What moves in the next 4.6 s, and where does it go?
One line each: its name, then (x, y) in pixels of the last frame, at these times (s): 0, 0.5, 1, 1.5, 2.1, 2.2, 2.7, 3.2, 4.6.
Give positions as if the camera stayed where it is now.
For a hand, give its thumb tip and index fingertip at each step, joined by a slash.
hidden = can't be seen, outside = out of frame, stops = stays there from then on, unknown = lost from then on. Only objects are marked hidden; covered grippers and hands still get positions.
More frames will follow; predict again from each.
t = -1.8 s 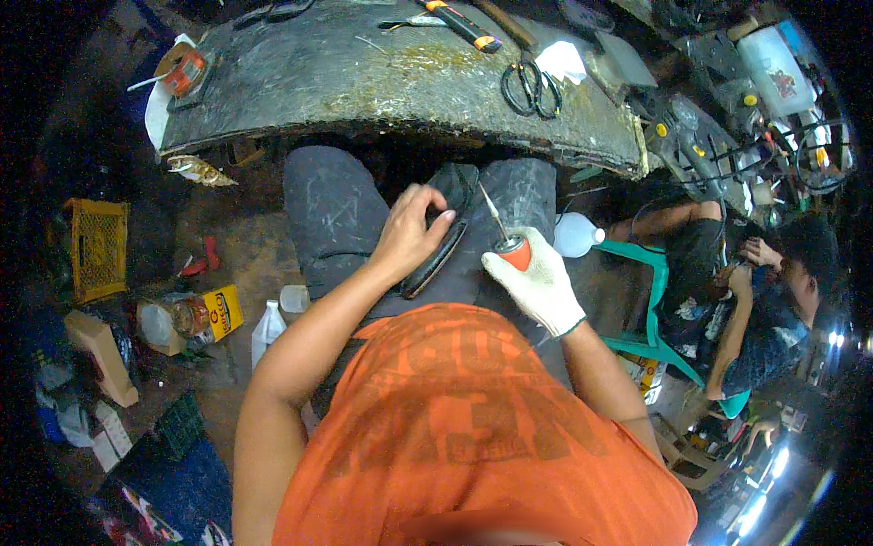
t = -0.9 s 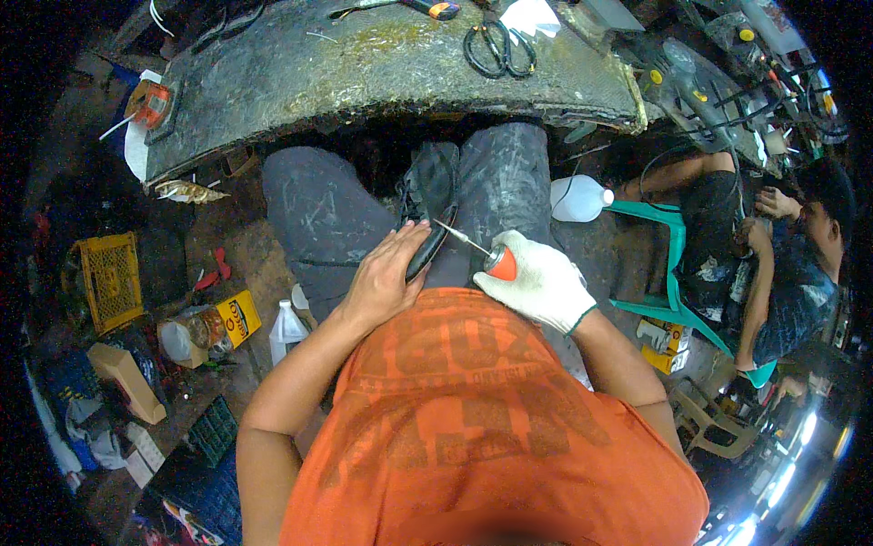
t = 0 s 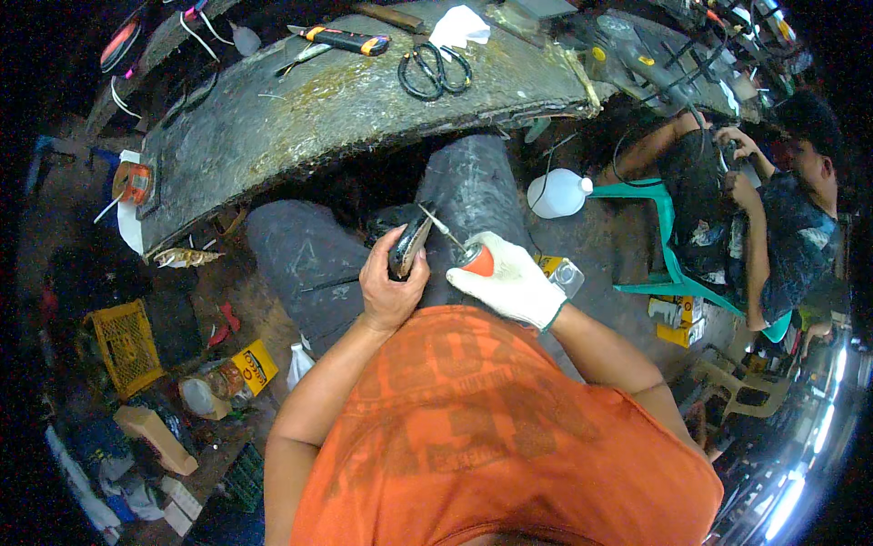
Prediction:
black shoe: (405, 238) (405, 235) (415, 228) (434, 224) (433, 220) (434, 220) (435, 217) (433, 191) (430, 207)
orange can with long nozzle: (477, 261) (476, 270) (489, 271) (504, 258) (500, 262) (499, 262) (497, 264) (522, 241) (527, 229)
left hand: (420, 252)/(400, 226) (421, 250)/(403, 224) (434, 243)/(420, 215) (443, 240)/(446, 203) (441, 236)/(449, 200) (441, 236)/(450, 199) (442, 233)/(451, 197) (441, 197)/(447, 168) (442, 221)/(465, 177)
right hand: (451, 278)/(472, 255) (451, 287)/(471, 256) (465, 285)/(485, 253) (476, 265)/(497, 254) (475, 273)/(495, 256) (475, 272)/(495, 254) (474, 277)/(495, 254) (491, 239)/(505, 225) (502, 240)/(511, 220)

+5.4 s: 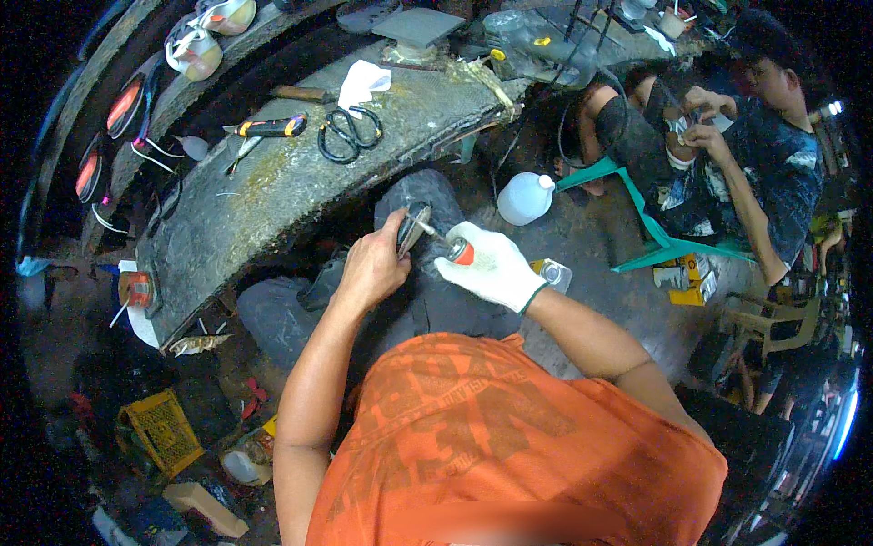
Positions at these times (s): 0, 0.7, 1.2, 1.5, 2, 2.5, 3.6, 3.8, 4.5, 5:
black shoe: (382, 246) (386, 247) (381, 272) stops
orange can with long nozzle: (461, 253) (480, 234) (459, 243) (451, 239) (447, 248) (446, 255) (446, 251) (447, 252) (445, 253) (446, 245)
left hand: (399, 258)/(401, 210) (386, 280)/(380, 211) (372, 299)/(374, 222) (376, 298)/(376, 222) (373, 301)/(376, 223) (374, 300)/(377, 221) (379, 296)/(376, 219) stops
right hand: (439, 266)/(454, 244) (442, 244)/(458, 228) (430, 260)/(446, 236) (427, 257)/(441, 234) (426, 268)/(438, 239) (426, 272)/(439, 246) (428, 271)/(440, 243) (427, 272)/(439, 242) (426, 272)/(437, 241) (424, 264)/(441, 240)

